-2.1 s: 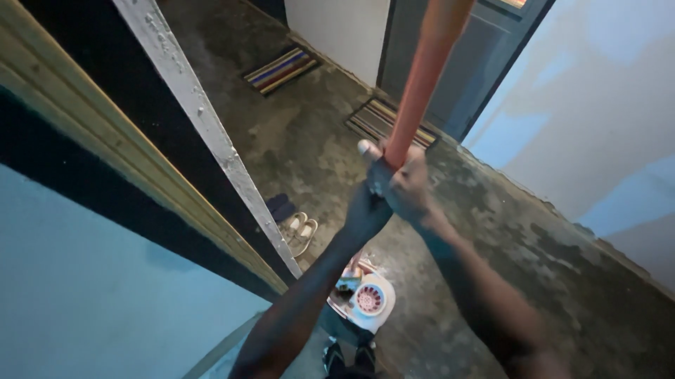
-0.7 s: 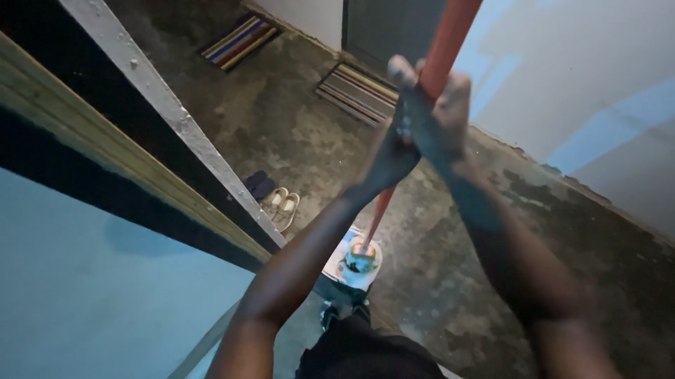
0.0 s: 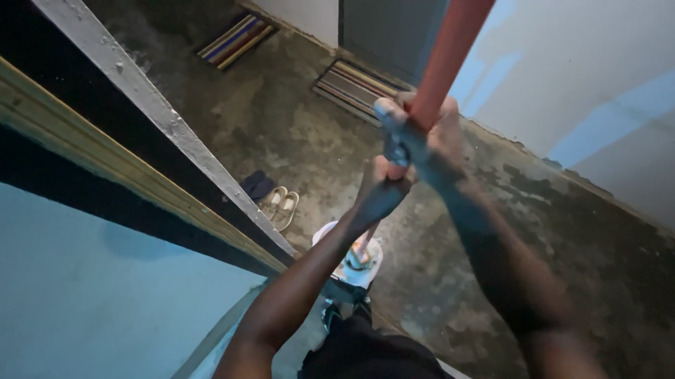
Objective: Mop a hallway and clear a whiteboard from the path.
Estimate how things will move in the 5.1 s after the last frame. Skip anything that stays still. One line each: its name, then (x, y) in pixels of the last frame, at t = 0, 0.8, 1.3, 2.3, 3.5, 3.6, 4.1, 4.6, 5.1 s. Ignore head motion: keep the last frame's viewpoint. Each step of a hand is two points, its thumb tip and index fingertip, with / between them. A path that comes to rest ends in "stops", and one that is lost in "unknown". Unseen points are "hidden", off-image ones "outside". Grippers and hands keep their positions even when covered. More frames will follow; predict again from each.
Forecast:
mop with orange handle and green head: (392, 175) (395, 179) (389, 185) (386, 187) (390, 194) stops
left hand: (411, 172)/(406, 177) (406, 181)/(398, 191) (405, 183)/(396, 200) (402, 182)/(393, 199) (406, 207)/(405, 205) (406, 208)/(401, 212) (407, 217)/(397, 223) (393, 199)/(387, 220) (397, 197)/(388, 207)
right hand: (386, 103)/(395, 139) (394, 94)/(403, 134) (394, 103)/(405, 142) (382, 108)/(398, 148) (389, 117)/(407, 152) (387, 120)/(407, 153) (388, 130)/(405, 158) (388, 129)/(405, 158) (394, 118)/(403, 160)

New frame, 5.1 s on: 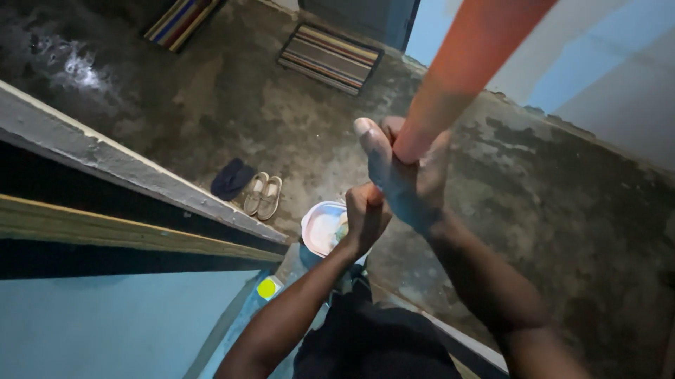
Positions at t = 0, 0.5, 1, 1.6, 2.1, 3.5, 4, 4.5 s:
mop with orange handle and green head: (376, 195) (378, 180) (376, 193) (377, 183) (373, 182) outside outside outside
left hand: (388, 189)/(379, 200) (396, 178)/(380, 190) (378, 184)/(371, 206) (391, 186)/(378, 199) (373, 201)/(372, 202) outside outside outside
right hand: (375, 121)/(387, 166) (364, 122)/(393, 148) (370, 142)/(395, 166) (370, 129)/(391, 152) (348, 180)/(364, 199) unknown

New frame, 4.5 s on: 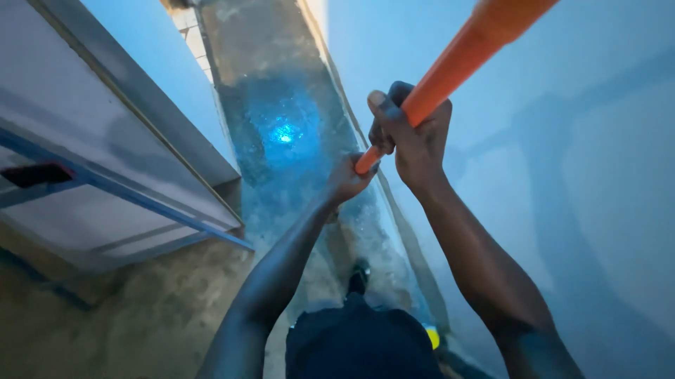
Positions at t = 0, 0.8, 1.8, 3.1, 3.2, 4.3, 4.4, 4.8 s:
mop with orange handle and green head: (366, 162) (409, 107) (414, 134) (399, 126) (406, 131) (336, 148) (324, 148) (289, 163)
left hand: (376, 170)/(371, 165) (413, 126)/(406, 123) (424, 162)/(425, 162) (404, 149)/(405, 144) (409, 154)/(410, 150) (344, 166)/(346, 162) (331, 168)/(332, 164) (294, 178)/(292, 177)
right hand: (376, 101)/(392, 132) (430, 62)/(430, 77) (433, 73)/(435, 105) (416, 86)/(419, 111) (419, 90)/(428, 114) (361, 106)/(371, 126) (344, 105)/(358, 123) (313, 125)/(322, 140)

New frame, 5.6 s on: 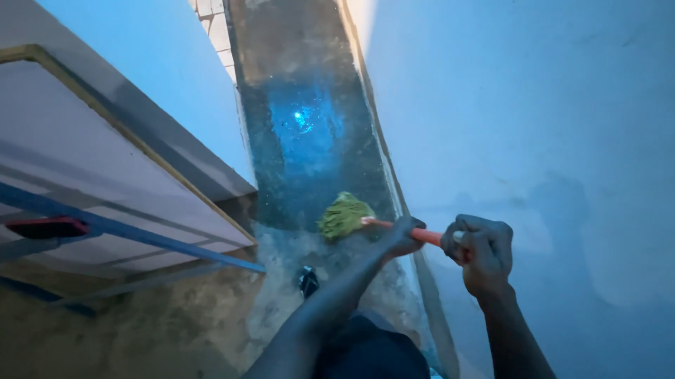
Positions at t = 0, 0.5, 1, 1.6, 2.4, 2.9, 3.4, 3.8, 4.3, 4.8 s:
mop with orange handle and green head: (417, 234) (416, 236) (339, 226) (329, 221) (454, 205) (463, 182) (471, 177) (472, 176) (474, 178) (416, 201)
left hand: (423, 235)/(421, 234) (424, 240)/(420, 240) (346, 230)/(346, 225) (334, 223)/(335, 218) (451, 214)/(442, 213) (456, 193)/(450, 195) (467, 188)/(459, 188) (471, 190)/(457, 185) (476, 191)/(463, 178) (463, 182)/(449, 168)
right hand: (463, 230)/(469, 256) (460, 228)/(467, 253) (373, 201)/(380, 221) (357, 194)/(369, 213) (522, 157)/(522, 179) (511, 142)/(509, 143) (514, 142)/(506, 146) (510, 142)/(503, 147) (493, 157)/(500, 159) (499, 177)/(518, 176)

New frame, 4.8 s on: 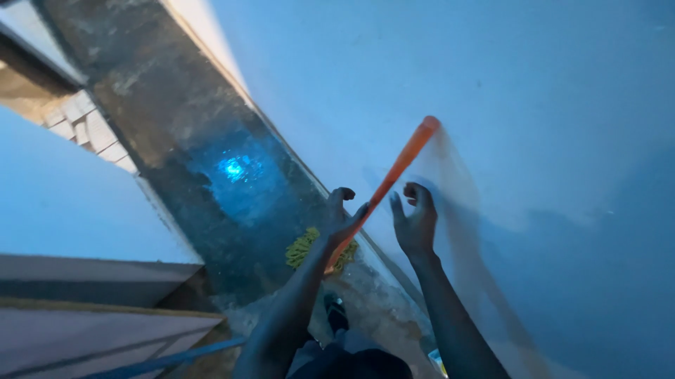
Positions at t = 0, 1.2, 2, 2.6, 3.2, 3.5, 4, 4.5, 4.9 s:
blue wooden easel: (163, 360) (163, 360) (163, 360) (163, 360) outside outside outside outside outside
left hand: (369, 206)/(352, 196) outside outside outside outside outside outside outside outside
right hand: (391, 196)/(408, 186) outside outside outside outside outside outside outside outside

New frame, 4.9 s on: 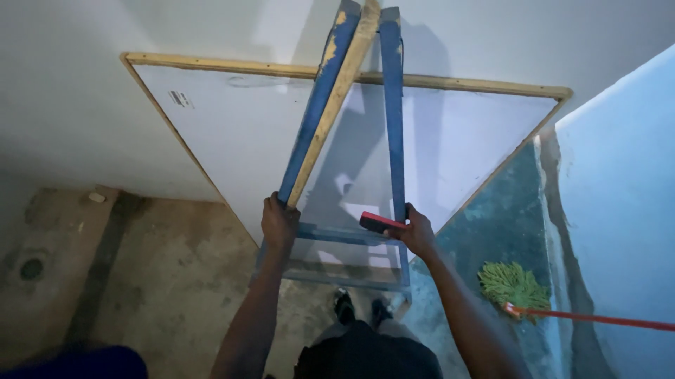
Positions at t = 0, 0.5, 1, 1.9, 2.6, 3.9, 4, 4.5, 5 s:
blue wooden easel: (344, 198) (369, 199) (452, 217) (652, 309) outside outside outside outside outside
red and black board eraser: (383, 224) (415, 223) (491, 250) outside outside outside outside outside outside
left hand: (294, 210)/(277, 192) (321, 206)/(303, 187) (392, 202)/(383, 186) (588, 253)/(589, 235) outside outside outside outside outside
right hand: (384, 230)/(397, 211) (415, 231)/(432, 209) (482, 257)/(505, 235) (669, 371)/outside outside outside outside outside outside

